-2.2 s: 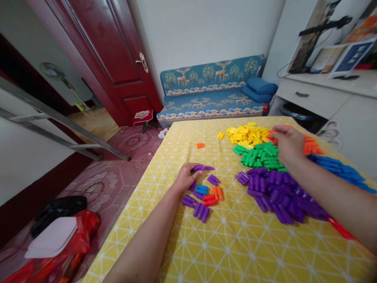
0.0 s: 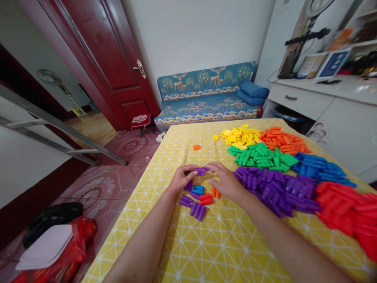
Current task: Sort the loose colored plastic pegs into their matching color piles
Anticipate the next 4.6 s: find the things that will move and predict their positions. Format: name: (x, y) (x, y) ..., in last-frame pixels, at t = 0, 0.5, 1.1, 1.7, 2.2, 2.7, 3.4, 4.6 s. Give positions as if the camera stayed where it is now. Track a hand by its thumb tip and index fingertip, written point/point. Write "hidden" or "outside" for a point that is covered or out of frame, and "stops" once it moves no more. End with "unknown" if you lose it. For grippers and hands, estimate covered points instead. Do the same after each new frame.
orange plastic peg piece: (197, 147) (197, 147) (197, 147) (197, 147) (197, 147) (197, 147) (190, 160) (194, 164)
red plastic peg piece: (206, 200) (206, 200) (206, 200) (206, 200) (206, 200) (211, 162) (209, 166) (211, 177)
blue plastic peg piece: (198, 189) (198, 189) (198, 189) (198, 189) (203, 185) (201, 162) stops
purple plastic peg piece: (203, 171) (220, 163) (240, 170) hidden hidden hidden hidden hidden
purple plastic peg piece: (199, 171) (218, 162) hidden hidden hidden hidden hidden hidden
purple plastic peg: (205, 169) (205, 169) (205, 169) (195, 174) (202, 172) hidden hidden hidden
purple plastic peg block: (198, 211) (198, 211) (198, 211) (198, 211) (201, 201) (197, 172) stops
left hand: (199, 172)/(199, 168) (199, 172)/(202, 165) (203, 176)/(209, 173) (192, 180)/(195, 169) (210, 220)/(205, 180) (200, 148)/(197, 140) (189, 158)/(189, 156) (192, 158)/(195, 160)
right hand: (213, 178)/(206, 168) (218, 164)/(221, 168) (240, 162)/(239, 163) (206, 178)/(204, 174) (209, 168)/(207, 166) (214, 166)/(210, 161) (211, 169)/(207, 162) (213, 170)/(209, 167)

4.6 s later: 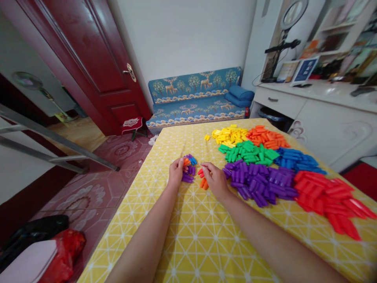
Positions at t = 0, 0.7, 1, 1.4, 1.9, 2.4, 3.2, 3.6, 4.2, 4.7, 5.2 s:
orange plastic peg piece: (186, 163) (187, 162) (187, 162) (187, 162) (187, 163) (187, 163) (177, 158) (180, 159) (183, 161) (184, 162) (183, 172)
orange plastic peg block: (204, 184) (204, 184) (204, 184) (205, 184) (208, 173) (258, 129) hidden hidden hidden hidden hidden
red plastic peg piece: (201, 172) (339, 187) hidden hidden hidden hidden hidden hidden hidden hidden hidden
green plastic peg piece: hidden hidden hidden hidden hidden hidden (183, 162) (186, 174) (192, 166) (221, 150) hidden
purple plastic peg block: (190, 171) (190, 171) (190, 171) (190, 171) (190, 171) (190, 171) (187, 167) (193, 174) (198, 178) (198, 178) (196, 172)
left hand: (184, 157)/(187, 160) (185, 157)/(188, 160) (185, 157)/(188, 161) (184, 157)/(189, 161) (184, 157)/(189, 160) (185, 157)/(189, 160) (174, 156)/(179, 156) (177, 157)/(182, 158) (179, 157)/(183, 158) (181, 157)/(184, 158) (181, 161)/(185, 165)
right hand: (204, 167)/(200, 165) (340, 179)/(335, 178) unknown

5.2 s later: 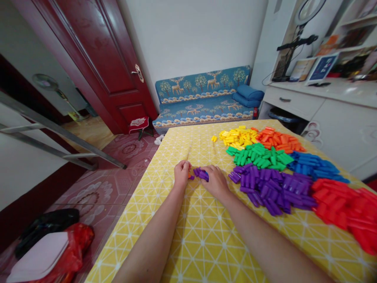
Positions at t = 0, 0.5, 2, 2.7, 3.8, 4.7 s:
orange plastic peg piece: (190, 174) hidden hidden (193, 182) stops
purple plastic peg block: (203, 175) (207, 168) (204, 170) (204, 167) (278, 168) hidden
left hand: (188, 163)/(192, 167) (204, 170)/(205, 166) (203, 170)/(205, 168) (201, 167)/(203, 162) stops
right hand: (204, 178)/(200, 169) (207, 169)/(206, 164) (209, 166)/(208, 162) (205, 169)/(203, 161) (272, 168)/(274, 169) (214, 180)/(211, 167)

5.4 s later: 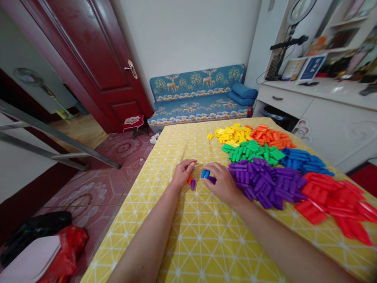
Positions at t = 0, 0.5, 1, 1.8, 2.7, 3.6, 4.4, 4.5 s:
orange plastic peg piece: (190, 178) (190, 178) (190, 178) (190, 180) (199, 170) (199, 171) (202, 170) (207, 176)
blue plastic peg piece: (206, 174) (292, 145) (289, 148) stops
purple plastic peg pair: (212, 180) (212, 180) (212, 180) (213, 178) (209, 182) (279, 174) hidden hidden
purple plastic peg: (209, 189) (209, 189) (209, 189) (213, 181) (209, 185) (281, 176) hidden hidden
purple plastic peg: (193, 185) (193, 185) (193, 185) (193, 186) (208, 181) (279, 172) hidden hidden
left hand: (195, 163)/(198, 161) (195, 162)/(197, 161) (195, 162)/(197, 161) (194, 190)/(199, 175) (200, 164)/(202, 172) (199, 165)/(202, 169) (202, 166)/(205, 166) (207, 171)/(209, 169)
right hand: (207, 176)/(203, 167) (284, 144)/(288, 145) (218, 181)/(213, 175) (211, 178)/(208, 172) (207, 182)/(206, 177) (268, 170)/(270, 166) (266, 170)/(264, 161) (247, 178)/(241, 168)

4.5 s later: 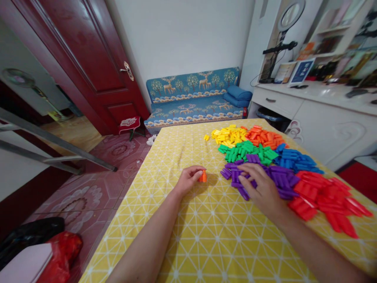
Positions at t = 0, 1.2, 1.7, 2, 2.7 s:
orange plastic peg piece: (204, 177) (330, 180) (326, 185) (324, 187) hidden
pile of red pegs: (327, 198) (327, 198) (327, 198) (327, 198) (242, 210)
pile of purple pegs: (265, 179) (265, 179) (265, 179) (265, 179) (216, 181)
left hand: (204, 171)/(206, 170) (207, 173)/(211, 174) (207, 172)/(210, 173) (206, 171)/(209, 172) (204, 170)/(204, 159)
right hand: (242, 178)/(236, 168) (317, 186)/(330, 176) (325, 185)/(326, 174) unknown

